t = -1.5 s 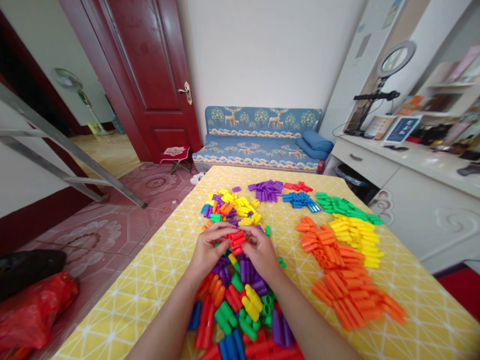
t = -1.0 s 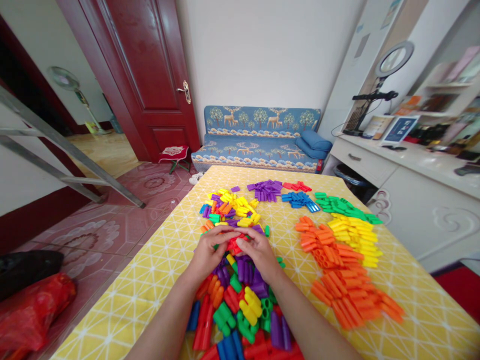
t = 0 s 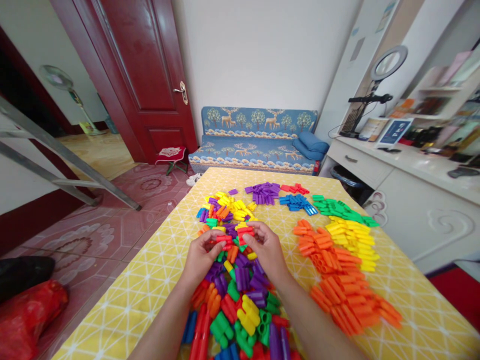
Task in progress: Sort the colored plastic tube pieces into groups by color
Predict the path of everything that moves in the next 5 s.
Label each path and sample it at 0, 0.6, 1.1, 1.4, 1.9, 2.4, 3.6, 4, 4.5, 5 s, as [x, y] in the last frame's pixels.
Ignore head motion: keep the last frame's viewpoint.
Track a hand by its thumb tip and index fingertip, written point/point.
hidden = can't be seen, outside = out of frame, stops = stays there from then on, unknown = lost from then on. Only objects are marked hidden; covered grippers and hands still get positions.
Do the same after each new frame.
red tube piece: [245, 233] [298, 182] [290, 189] [293, 189] [301, 187] [301, 187] hidden hidden hidden hidden
red tube piece: [224, 241] [225, 239] [225, 240] [225, 238] [226, 237] [254, 225] [297, 184] stops
left hand: [227, 242]/[225, 237] [226, 242]/[226, 238] [225, 244]/[225, 239] [225, 241]/[225, 236] [224, 245]/[228, 237] [252, 226]/[259, 220] [258, 227]/[256, 215] [256, 228]/[255, 215] [234, 214]/[236, 209] [222, 218]/[225, 212]
right hand: [245, 234]/[247, 225] [295, 182]/[299, 179] [289, 185]/[292, 186] [286, 179]/[286, 175] [224, 238]/[218, 236] [255, 222]/[250, 233] [294, 185]/[296, 182] [255, 230]/[255, 215] [267, 251]/[264, 244] [266, 251]/[262, 248]

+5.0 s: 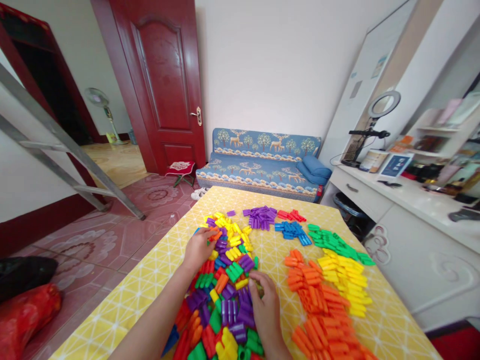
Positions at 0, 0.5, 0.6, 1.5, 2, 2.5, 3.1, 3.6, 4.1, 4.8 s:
orange tube piece: [215, 236] [250, 273] [250, 274] [329, 296] [311, 275] stops
orange tube piece: hidden [199, 260] [199, 260] [199, 260] [199, 260] [199, 259] [207, 258] [208, 275] [252, 290] [257, 285]
orange tube piece: hidden hidden hidden hidden hidden hidden hidden hidden [233, 290] [227, 269]
green tube piece: hidden hidden hidden hidden hidden hidden hidden hidden [241, 284] [225, 260]
left hand: [216, 241]/[220, 235] [248, 270]/[250, 278] [248, 272]/[251, 278] [243, 275]/[246, 271] [242, 272]/[247, 272] [203, 264]/[203, 248] [214, 256]/[217, 257] [214, 278]/[223, 259] [234, 292]/[252, 275] [230, 252]/[237, 252]
right hand: [252, 281]/[249, 276] [251, 282]/[251, 272] [252, 282]/[250, 272] [335, 296]/[329, 290] [262, 291]/[257, 288] [252, 296]/[247, 297] [252, 295]/[248, 298] [252, 294]/[248, 297] [249, 302]/[254, 281] [257, 294]/[260, 277]

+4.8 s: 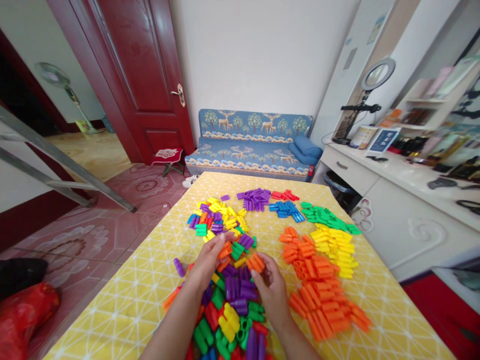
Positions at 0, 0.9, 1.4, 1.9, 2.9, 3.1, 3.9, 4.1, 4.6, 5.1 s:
orange tube piece: [255, 263] [304, 247] [303, 247] [303, 247] [303, 247] [303, 247] [303, 247] [303, 247] hidden hidden
orange tube piece: [224, 251] [231, 246] [241, 255] [250, 258] [295, 233] [291, 232] [291, 232] [291, 232] hidden hidden
heap of mixed-color tube pieces: [224, 305] [224, 305] [224, 305] [224, 305] [224, 305] [224, 305] [216, 313] [212, 304] [217, 263] [219, 255]
left hand: [226, 235]/[233, 234] [238, 250]/[234, 242] [244, 261]/[245, 253] [247, 265]/[248, 255] [246, 263]/[249, 258] [246, 262]/[249, 259] outside/[187, 308] outside/[198, 319] [218, 272]/[222, 248] [207, 246]/[210, 223]
right hand: [255, 271]/[257, 255] [310, 249]/[307, 239] [294, 249]/[291, 241] [250, 267]/[251, 255] [302, 230]/[297, 226] [294, 231]/[290, 226] outside/[253, 325] outside/[238, 303] [229, 265]/[239, 239] [241, 242]/[245, 227]

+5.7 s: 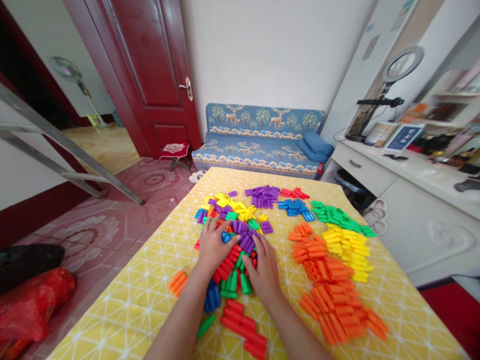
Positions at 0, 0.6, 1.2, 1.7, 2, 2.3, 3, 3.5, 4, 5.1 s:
purple tube piece: [265, 227] [265, 227] [260, 218] [274, 212] [270, 223] [276, 199] [269, 203] stops
yellow tube piece: hidden hidden hidden [256, 214] [256, 214] [256, 214] [256, 214] [256, 215] [256, 213] [348, 238]
left hand: [236, 236]/[229, 221] [230, 232]/[226, 219] stops
right hand: [246, 256]/[255, 236] [255, 255]/[256, 244] [262, 217]/[263, 215] [276, 216]/[274, 211] [270, 224]/[268, 223] [275, 203]/[274, 199] [274, 207]/[270, 198] [257, 219]/[257, 218] [258, 219]/[255, 215] [346, 237]/[343, 233]

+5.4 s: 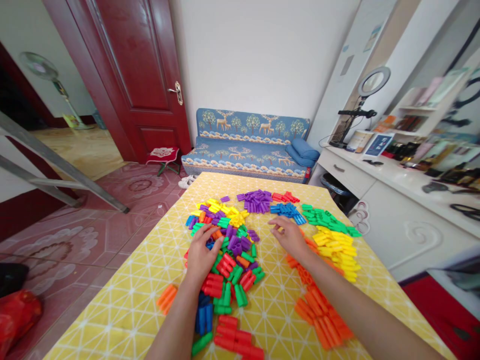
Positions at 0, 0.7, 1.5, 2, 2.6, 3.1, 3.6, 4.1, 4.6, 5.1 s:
yellow tube piece: [237, 220] [240, 221] [337, 223] [314, 227] [315, 228] [317, 230] [317, 230] [317, 230] [317, 230] hidden
yellow tube piece: hidden hidden hidden hidden [238, 222] [236, 222] [234, 219] [238, 229] [233, 246] [298, 235]
yellow tube piece: hidden hidden hidden hidden hidden hidden hidden [232, 231] [227, 244] [243, 261]
left hand: [221, 237]/[219, 229] [221, 237]/[220, 229] [221, 237]/[220, 229] [220, 238]/[220, 230] [220, 238]/[220, 230] [220, 237]/[220, 229] [221, 237]/[220, 229] [225, 243]/[224, 229] [229, 247]/[233, 241] [228, 246]/[232, 244]
right hand: [274, 229]/[268, 225] [236, 226]/[236, 221] [338, 225]/[338, 221] [314, 220]/[313, 221] [297, 219]/[294, 220] [238, 232]/[230, 213] [233, 227]/[231, 217] [234, 229]/[233, 226] [234, 251]/[231, 243] [302, 236]/[302, 231]

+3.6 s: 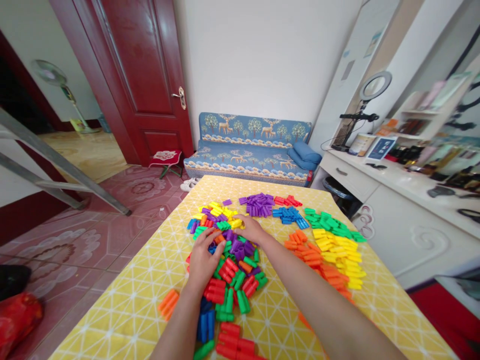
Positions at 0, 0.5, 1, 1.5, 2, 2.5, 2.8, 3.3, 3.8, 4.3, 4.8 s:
yellow tube piece: [236, 223] [241, 233] [235, 250] [302, 240] [374, 272] [366, 269] [369, 277] stops
yellow tube piece: hidden [234, 234] [229, 248] [245, 266] [245, 266] [245, 266] [245, 266] [245, 266] [245, 266] [245, 266] hidden
purple tube piece: hidden hidden hidden hidden hidden hidden hidden hidden [237, 233] [232, 233] [217, 249]
green tube piece: hidden hidden hidden hidden hidden hidden [247, 236] [247, 236] [245, 235] [234, 243] [223, 270]
left hand: [223, 241]/[222, 233] [227, 247]/[226, 233] [232, 251]/[235, 245] [230, 251]/[234, 248] [230, 250]/[233, 248] [229, 250]/[233, 248] [229, 249]/[233, 248] [229, 249]/[234, 247] [230, 249]/[234, 247] [226, 247]/[223, 227] [217, 242]/[221, 243]
right hand: [235, 231]/[233, 221] [236, 233]/[235, 230] [236, 256]/[233, 248] [305, 241]/[305, 235] [379, 269]/[375, 265] [366, 266]/[363, 263] [376, 263]/[373, 260] [260, 240]/[254, 233] [242, 242]/[239, 230] [236, 243]/[234, 244] [227, 274]/[224, 268]

